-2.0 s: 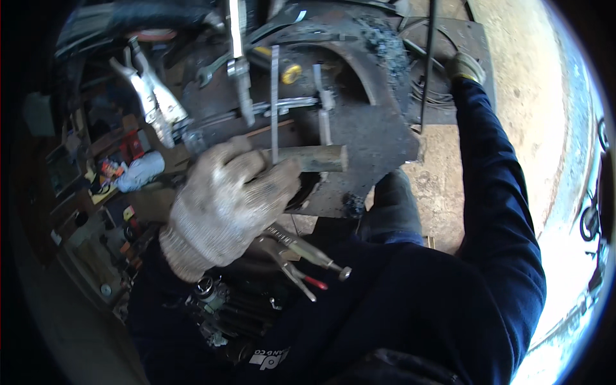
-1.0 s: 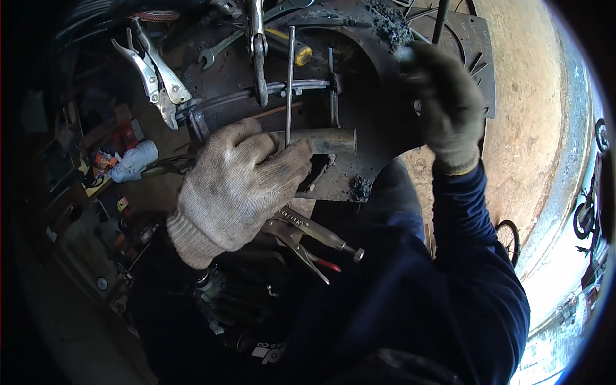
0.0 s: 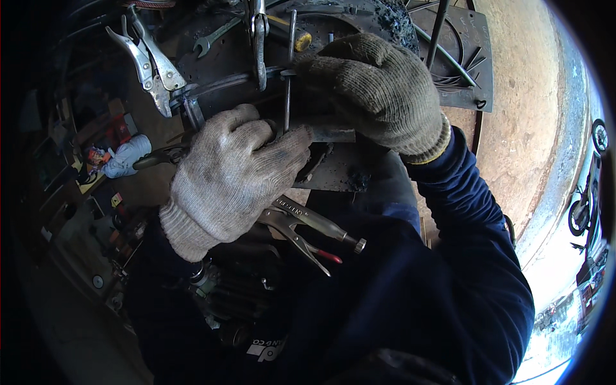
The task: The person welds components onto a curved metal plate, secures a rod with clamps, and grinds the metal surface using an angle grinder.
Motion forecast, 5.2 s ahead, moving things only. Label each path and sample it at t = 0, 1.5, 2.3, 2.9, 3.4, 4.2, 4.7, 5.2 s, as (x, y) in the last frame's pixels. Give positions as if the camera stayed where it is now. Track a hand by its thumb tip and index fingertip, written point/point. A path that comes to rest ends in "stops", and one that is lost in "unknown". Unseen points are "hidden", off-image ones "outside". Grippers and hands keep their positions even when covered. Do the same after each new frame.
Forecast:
thin steel rod: (289, 81) (289, 76) (406, 92) (442, 145) (392, 92) (397, 92) (421, 115) (421, 115)
orange angle grinder: hidden hidden (406, 163) (406, 163) (406, 163) (406, 163) (406, 163) (357, 123)
small white chalk piece: (288, 72) (434, 52) (473, 60) (472, 65) stops
left hand: (278, 174)/(294, 158) (283, 167)/(304, 152) (339, 180)/(381, 161) (376, 159)/(401, 159) (321, 113)/(336, 90) (323, 94)/(328, 75) (291, 163)/(295, 138) (274, 274)/(277, 267)
right hand: (320, 119)/(300, 63) (439, 72)/(448, 50) (482, 82)/(475, 72) (478, 117)/(461, 108) (452, 93)/(440, 88) (490, 73)/(471, 62) (546, 37)/(521, 19) (342, 124)/(361, 110)

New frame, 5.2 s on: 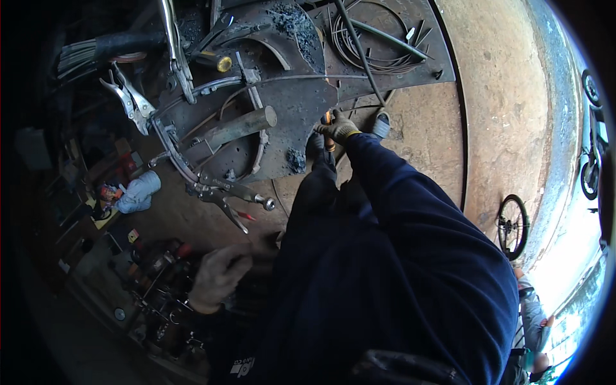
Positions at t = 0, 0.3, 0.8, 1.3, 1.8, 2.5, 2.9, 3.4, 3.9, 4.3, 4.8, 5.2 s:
thin steel rod: (308, 76) (308, 76) (308, 76) (308, 76) (308, 76) (308, 76) (304, 71) (301, 67) (321, 85) (317, 80) (321, 79) (322, 82)
orange angle grinder: (328, 125) (331, 110) (411, 177) (439, 311) (449, 285) (401, 338) (369, 362) (439, 219) (438, 187) (422, 178) (406, 175) (381, 196)
left hand: (248, 266)/(249, 258) (250, 239)/(252, 228) (321, 220)/(326, 207) (450, 275)/(458, 241) (453, 259)/(459, 225) (428, 269)/(457, 242) (312, 226)/(306, 204) (283, 74)/(278, 59) (298, 85)/(298, 78) (295, 83)/(295, 76) (299, 83)/(296, 76) (303, 81)/(309, 74)
right hand: (314, 129)/(334, 113) (324, 122)/(331, 112) (378, 217)/(390, 210) (388, 267)/(409, 233) (398, 248)/(401, 227) (452, 229)/(472, 206) (470, 241)/(491, 219) (438, 174)/(452, 157) (423, 162)/(437, 147) (402, 165)/(415, 151) (386, 161)/(402, 144) (374, 166)/(397, 148)

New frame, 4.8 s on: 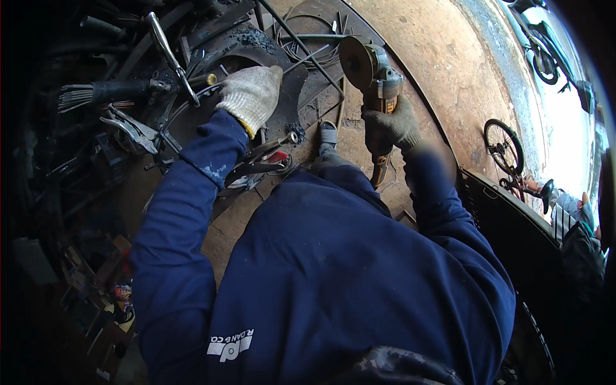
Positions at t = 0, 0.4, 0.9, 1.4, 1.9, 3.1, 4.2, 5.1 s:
orange angle grinder: (382, 101) (377, 109) (369, 108) (370, 107) (366, 107) stops
right hand: (364, 116)/(369, 100) (357, 121)/(367, 102) (353, 122)/(361, 106) stops

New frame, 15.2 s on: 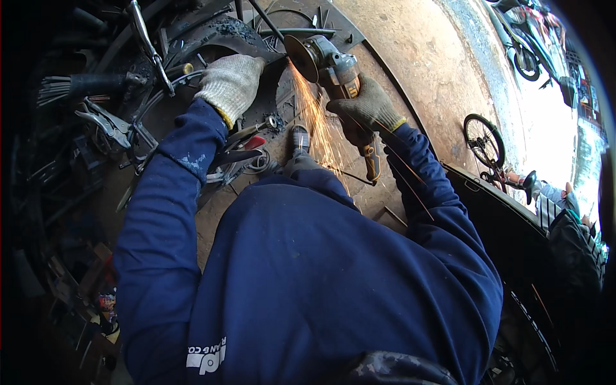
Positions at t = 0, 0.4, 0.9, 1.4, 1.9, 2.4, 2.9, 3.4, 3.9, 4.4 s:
thin steel rod: (269, 64) (269, 64) (269, 64) (269, 63) (268, 62) (239, 20) hidden hidden hidden hidden
orange angle grinder: (344, 89) (344, 93) (346, 92) (345, 93) (342, 99) (364, 116) (402, 121) (384, 145) (359, 112) (291, 136)
left hand: (249, 72)/(253, 66) (250, 71)/(254, 66) (250, 72)/(254, 67) (249, 72)/(254, 67) (250, 72)/(254, 67) (224, 38)/(239, 19) (346, 168)/(341, 148) (339, 172)/(334, 172) (319, 175)/(306, 162) (296, 197)/(285, 195)
right hand: (330, 107)/(340, 87) (331, 111)/(339, 92) (333, 108)/(340, 92) (332, 112)/(339, 92) (331, 117)/(340, 97) (352, 122)/(361, 109) (411, 106)/(402, 93) (412, 134)/(396, 109) (373, 105)/(356, 93) (273, 137)/(300, 130)

